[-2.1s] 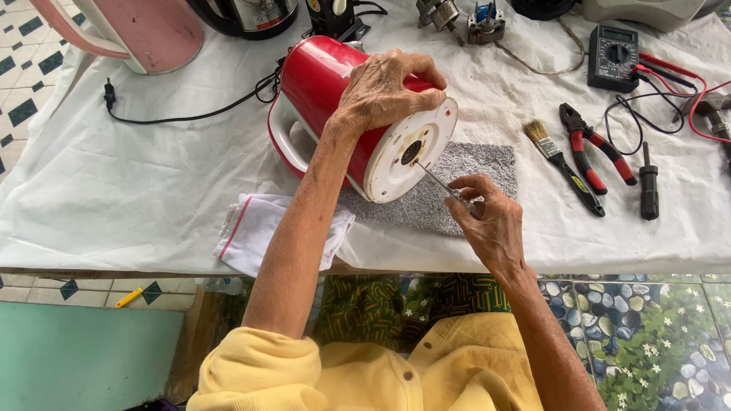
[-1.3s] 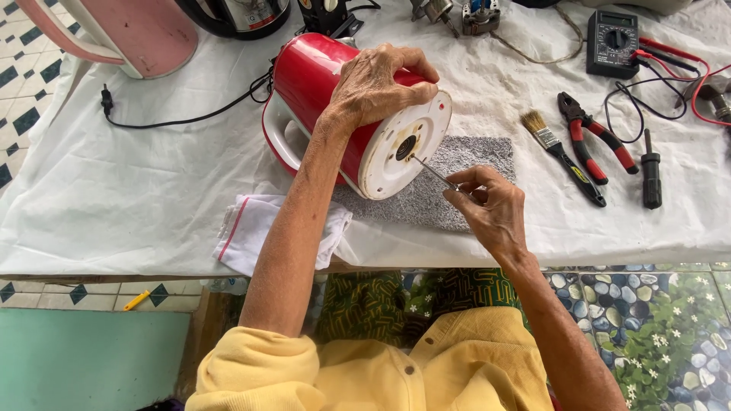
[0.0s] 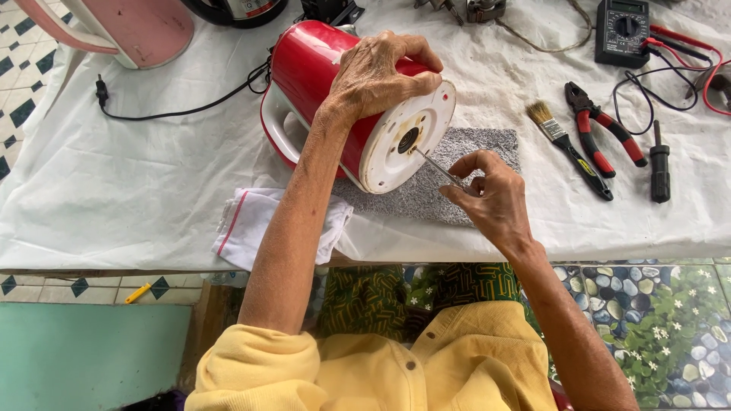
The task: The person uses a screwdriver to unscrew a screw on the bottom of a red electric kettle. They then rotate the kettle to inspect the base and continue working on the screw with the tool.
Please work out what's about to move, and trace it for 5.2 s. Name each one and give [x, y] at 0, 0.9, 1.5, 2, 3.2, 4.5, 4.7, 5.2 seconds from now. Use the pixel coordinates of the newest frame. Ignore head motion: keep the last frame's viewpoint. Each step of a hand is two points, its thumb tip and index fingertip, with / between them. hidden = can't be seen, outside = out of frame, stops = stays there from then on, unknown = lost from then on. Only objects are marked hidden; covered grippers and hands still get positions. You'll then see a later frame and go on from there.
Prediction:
right hand: [444, 186]/[456, 175] [451, 173]/[445, 180] [445, 188]/[444, 170] [446, 177]/[442, 172] [447, 190]/[441, 170] [449, 176]/[444, 169] [448, 175]/[446, 175] [444, 186]/[440, 178]

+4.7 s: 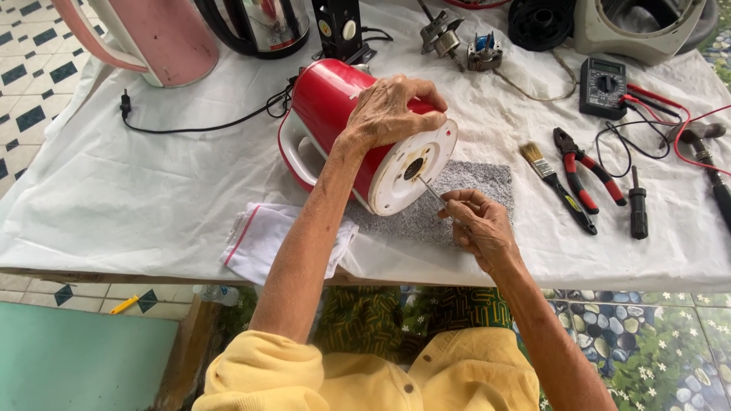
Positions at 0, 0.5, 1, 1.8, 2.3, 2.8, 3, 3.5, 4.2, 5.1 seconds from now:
red electric kettle: [363, 138] [365, 138] [366, 138] [367, 139] [366, 141] [365, 140] [365, 140] [365, 141] [366, 126] [378, 112]
left hand: [439, 119]/[442, 111] [441, 121]/[445, 113] [442, 121]/[443, 112] [440, 121]/[446, 112] [440, 123]/[443, 114] [440, 123]/[443, 114] [440, 124]/[444, 115] [439, 124]/[443, 114] [443, 116]/[442, 109] [473, 88]/[450, 104]
right hand: [451, 202]/[448, 202] [446, 212]/[443, 204] [446, 206]/[443, 198] [449, 205]/[446, 204] [449, 221]/[443, 199] [452, 215]/[448, 205] [453, 210]/[447, 201] [442, 220]/[447, 200] [447, 222]/[445, 207] [453, 222]/[450, 206]

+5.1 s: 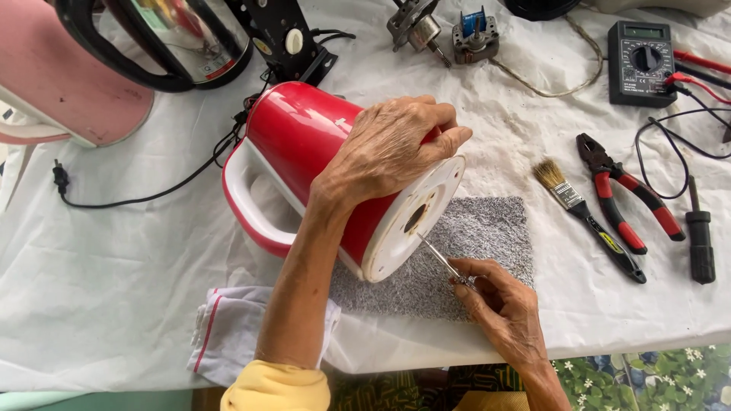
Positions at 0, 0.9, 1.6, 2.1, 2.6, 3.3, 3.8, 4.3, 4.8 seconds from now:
red electric kettle: [337, 180] [340, 181] [346, 165] stops
slim silver screwdriver: [458, 275] hidden [474, 277] [461, 268] stops
left hand: [463, 133]/[434, 151] [462, 135]/[438, 149] [477, 150]/[438, 155] [478, 142]/[432, 154] stops

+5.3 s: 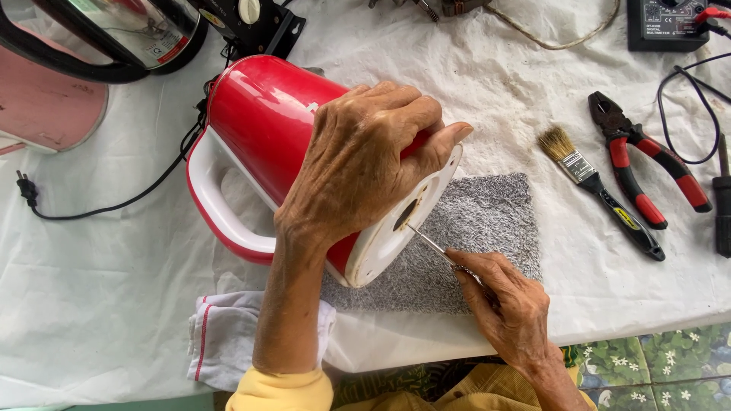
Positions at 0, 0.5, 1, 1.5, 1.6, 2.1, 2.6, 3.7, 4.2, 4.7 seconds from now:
red electric kettle: [314, 170] [313, 168] [312, 169] [311, 169] [311, 169] [314, 169] [315, 169] [310, 168] [306, 176] [297, 187]
slim silver screwdriver: [457, 265] [458, 262] [460, 261] [459, 262] [459, 261] [459, 261] [459, 262] [459, 262] [491, 260] [497, 242]
left hand: [465, 130]/[417, 146] [467, 129]/[416, 146] [465, 128]/[416, 143] [463, 128]/[413, 144] [463, 127]/[412, 144] [463, 125]/[414, 143] [465, 125]/[414, 143] [463, 128]/[412, 146] [459, 133]/[423, 150] [464, 134]/[424, 160]
right hand: [459, 274]/[451, 256] [459, 271]/[450, 256] [462, 269]/[454, 253] [459, 269]/[451, 255] [459, 269]/[452, 255] [459, 269]/[451, 253] [459, 270]/[452, 253] [459, 268]/[451, 253] [491, 267]/[486, 245] [501, 252]/[500, 230]

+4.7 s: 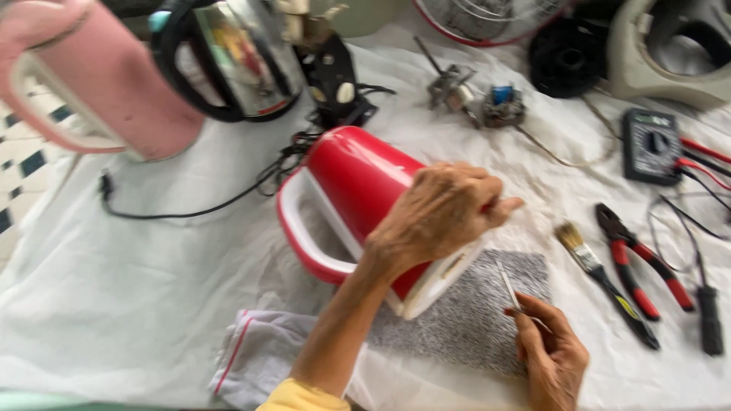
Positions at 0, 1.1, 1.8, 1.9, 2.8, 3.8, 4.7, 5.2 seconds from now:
slim silver screwdriver: [517, 307] [519, 311] [492, 318] [489, 319] [487, 318] [493, 307] [497, 309] [496, 317]
right hand: [520, 316]/[520, 297] [516, 320]/[517, 299] [487, 324]/[486, 309] [485, 324]/[484, 309] [485, 327]/[483, 312] [492, 315]/[492, 302] [495, 316]/[494, 301] [493, 324]/[492, 306]

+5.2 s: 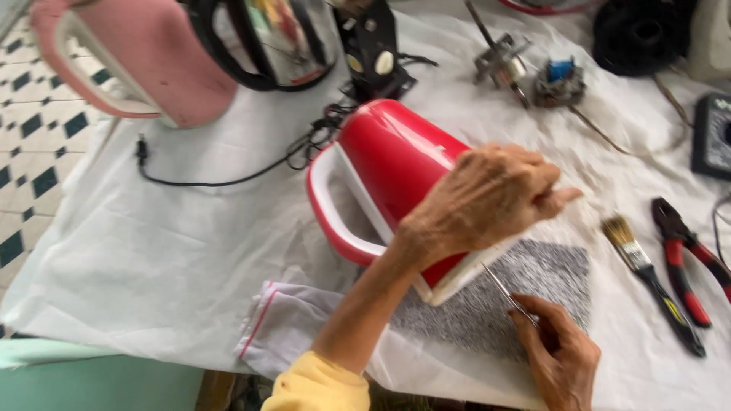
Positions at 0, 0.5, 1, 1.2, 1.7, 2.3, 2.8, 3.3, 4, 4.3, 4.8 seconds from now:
red electric kettle: [407, 199] [418, 197] [418, 195] [421, 195] [423, 196] [425, 195] stops
left hand: [569, 195]/[531, 207] [567, 196]/[522, 200] stops

